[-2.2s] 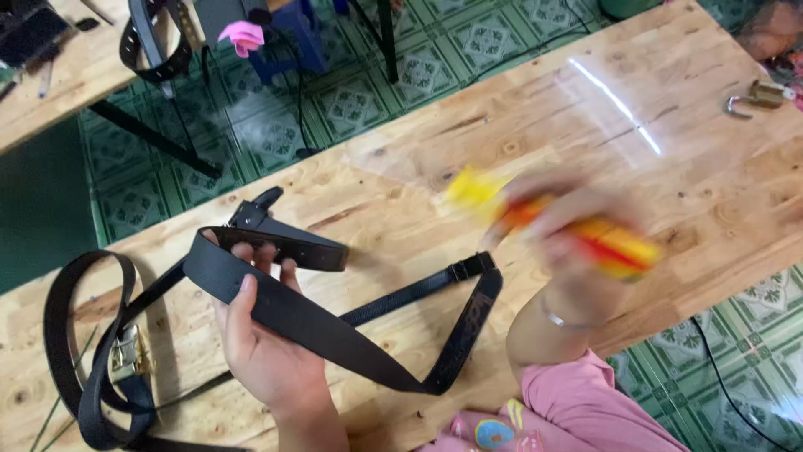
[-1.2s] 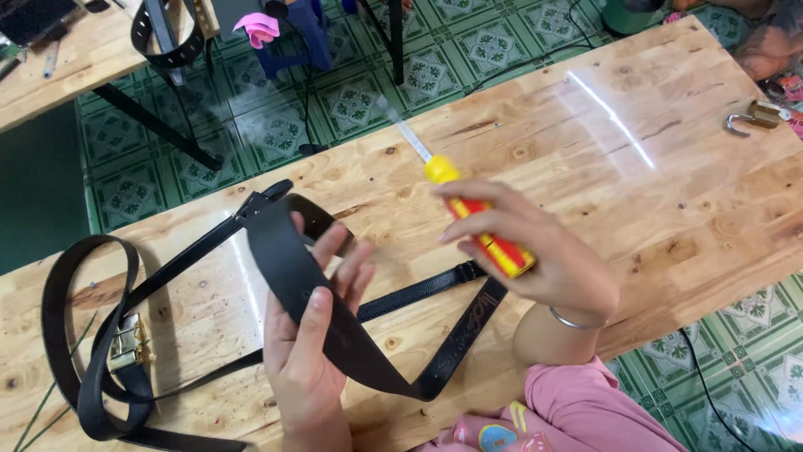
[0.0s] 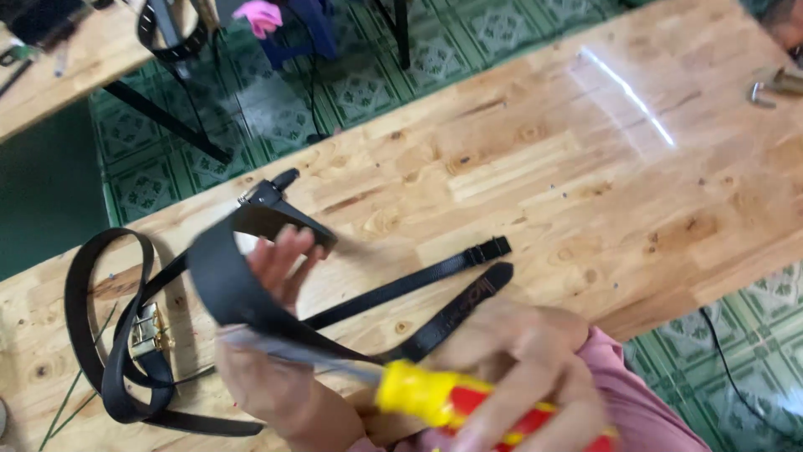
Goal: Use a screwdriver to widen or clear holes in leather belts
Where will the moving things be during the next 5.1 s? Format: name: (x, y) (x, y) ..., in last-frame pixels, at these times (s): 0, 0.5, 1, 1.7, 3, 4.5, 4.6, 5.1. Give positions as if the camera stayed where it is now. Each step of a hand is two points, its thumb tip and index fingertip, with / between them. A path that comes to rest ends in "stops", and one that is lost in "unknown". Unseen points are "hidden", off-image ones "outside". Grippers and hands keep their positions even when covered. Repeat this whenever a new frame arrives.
yellow and red screwdriver: (420, 392) (448, 426) (473, 436) (482, 369) (571, 399) (514, 330) (511, 324) (567, 310)
wide black belt with silver buckle: (228, 286) (258, 275) (267, 289) (251, 289) (364, 270) (299, 273) (287, 278) (370, 264)
left hand: (236, 330)/(266, 253) (262, 320)/(292, 240) (270, 353)/(303, 257) (253, 354)/(283, 250) (336, 323)/(391, 238) (355, 352)/(320, 234) (350, 362)/(305, 244) (394, 362)/(397, 242)
right hand: (545, 439)/(523, 449) (563, 428)/(552, 446) (606, 434)/outside (606, 412)/(567, 419) (692, 448)/outside (634, 354)/(578, 334) (635, 337)/(583, 313) (739, 396)/(785, 273)

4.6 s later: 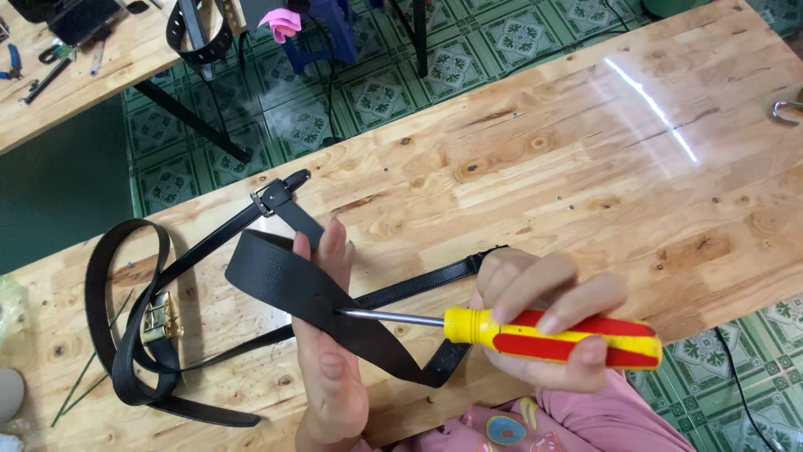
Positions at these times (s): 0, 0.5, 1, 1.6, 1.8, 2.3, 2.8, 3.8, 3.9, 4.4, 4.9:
yellow and red screwdriver: (483, 329) (553, 323) (511, 316) (518, 381) (524, 372) (540, 344) (542, 348) (552, 359) (545, 353) (503, 298) (512, 282)
wide black belt with silver buckle: (279, 274) (356, 265) (323, 264) (359, 265) (370, 264) (367, 266) (370, 267) (365, 270) (365, 271) (355, 251) (376, 257)
left hand: (328, 355)/(301, 244) (369, 357)/(386, 246) (312, 333)/(350, 231) (363, 349)/(389, 257) (361, 358)/(404, 262) (320, 375)/(406, 265) (321, 380)/(409, 269) (320, 387)/(403, 267) (320, 389)/(403, 269) (301, 343)/(390, 243) (419, 320)/(409, 257)
right hand: (597, 347)/(553, 323) (720, 419)/(763, 296) (643, 369)/(651, 295) (627, 445)/(613, 438) (639, 431)/(610, 419) (610, 395)/(620, 345) (636, 397)/(656, 347) (673, 420)/(651, 364) (659, 411)/(646, 361) (572, 336)/(579, 270) (601, 286)/(602, 235)

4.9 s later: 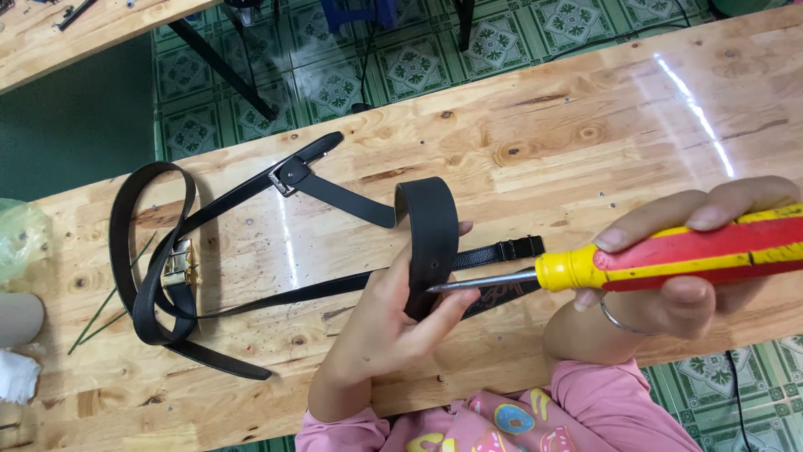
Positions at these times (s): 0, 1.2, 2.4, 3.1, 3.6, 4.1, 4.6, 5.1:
yellow and red screwdriver: (583, 267) (620, 326) (546, 363) (511, 346) (495, 364) (540, 361) (539, 340) (622, 327)
wide black belt with silver buckle: (433, 223) (447, 230) (379, 208) (341, 203) (319, 218) (347, 206) (361, 210) (458, 217)
left hand: (472, 295)/(469, 228) (492, 321)/(475, 252) (357, 244)/(409, 182) (333, 239)/(365, 166) (296, 230)/(321, 161) (332, 240)/(369, 168) (325, 263)/(387, 174) (513, 315)/(493, 232)
right hand: (697, 283)/(699, 229) (760, 379)/(694, 322) (681, 423)/(578, 387) (601, 439)/(580, 396) (561, 446)/(506, 392) (645, 441)/(568, 391) (626, 431)/(629, 390) (765, 415)/(739, 330)

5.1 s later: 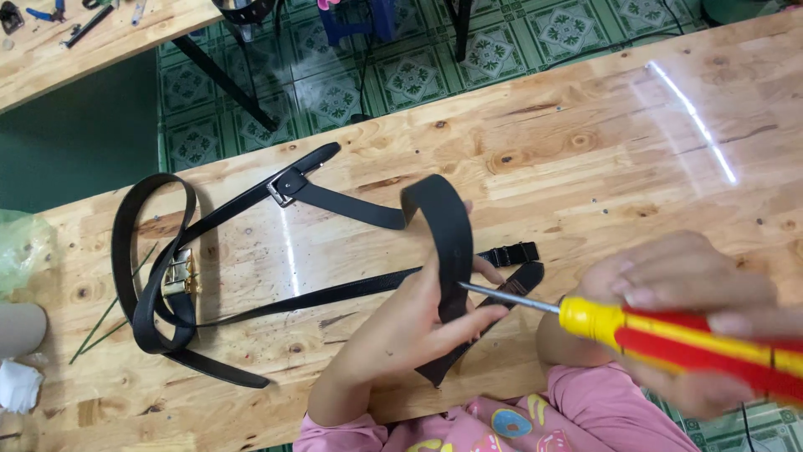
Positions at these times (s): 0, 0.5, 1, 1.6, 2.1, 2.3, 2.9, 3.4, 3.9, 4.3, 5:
yellow and red screwdriver: (602, 323) (702, 394) (551, 246) (443, 240) (587, 144) (605, 148) (499, 188) (596, 176) (555, 181) (527, 184) (526, 191)
wide black belt with silver buckle: (447, 220) (370, 204) (240, 231) (280, 376) (195, 329) (237, 285) (197, 307) (208, 268) (262, 244) (267, 233) (234, 276)
left hand: (500, 314)/(481, 233) (386, 222)/(344, 185) (275, 288)/(196, 263) (215, 330)/(1, 303) unknown
right hand: (736, 404)/(711, 323) outside/(797, 421) (520, 242)/(526, 213) (414, 253)/(400, 206) (574, 149)/(569, 95) (593, 163)/(580, 105) (496, 212)/(474, 168) (560, 177)/(568, 145) (540, 190)/(543, 178) (512, 196)/(517, 177) (508, 203)/(514, 183)

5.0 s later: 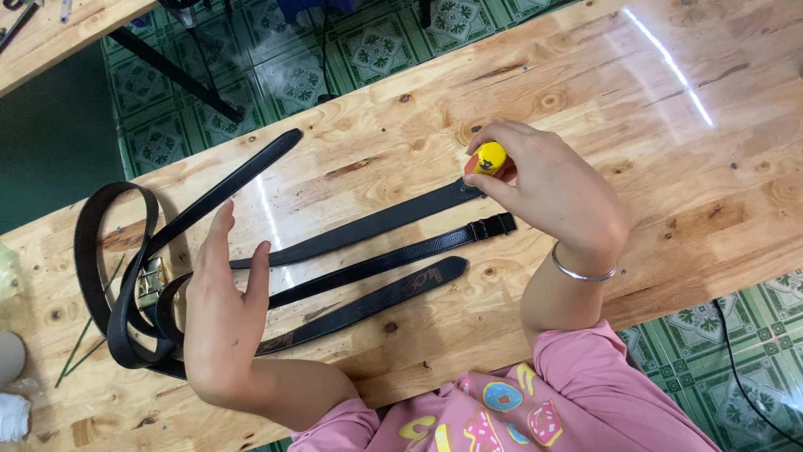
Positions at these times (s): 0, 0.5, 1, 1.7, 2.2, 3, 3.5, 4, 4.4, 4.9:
yellow and red screwdriver: (484, 162) (480, 158) (491, 148) (500, 139) (494, 142) (473, 139) (453, 155) (456, 148) (450, 142) (463, 133)
wide black belt with silver buckle: (176, 289) (176, 289) (176, 289) (176, 289) (161, 293) (166, 298) (163, 299) (162, 299) (164, 299) (167, 290)
left hand: (263, 248)/(227, 204) (265, 255)/(226, 209) (259, 257)/(220, 210) (250, 260)/(210, 216) (432, 209)/(420, 179) (458, 200)/(447, 179) stops
right hand: (467, 177)/(471, 155) (465, 173)/(469, 155) (478, 154)/(482, 134) (492, 137)/(504, 128) (489, 136)/(500, 114) (448, 135)/(471, 118) (443, 162)/(449, 137) (440, 147)/(441, 127) (439, 167)/(431, 129) (445, 132)/(448, 115)

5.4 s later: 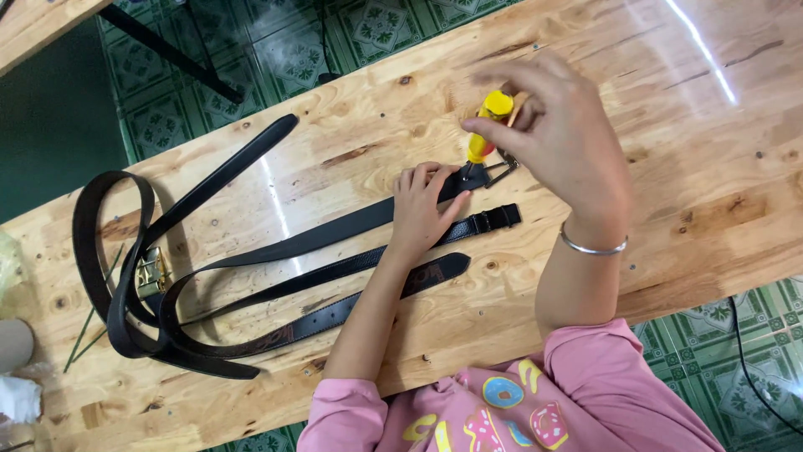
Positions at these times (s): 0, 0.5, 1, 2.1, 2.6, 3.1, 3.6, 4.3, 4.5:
yellow and red screwdriver: (486, 132) (485, 137) (490, 130) (484, 138) (482, 139) (500, 149) (500, 132) (499, 141) (489, 158)
right hand: (467, 124)/(477, 85) (481, 136)/(473, 100) (475, 111)/(490, 96) (467, 138)/(476, 114) (458, 139)/(472, 109) (492, 158)/(479, 129) (499, 128)/(480, 103) (482, 153)/(477, 121) (487, 176)/(468, 135)

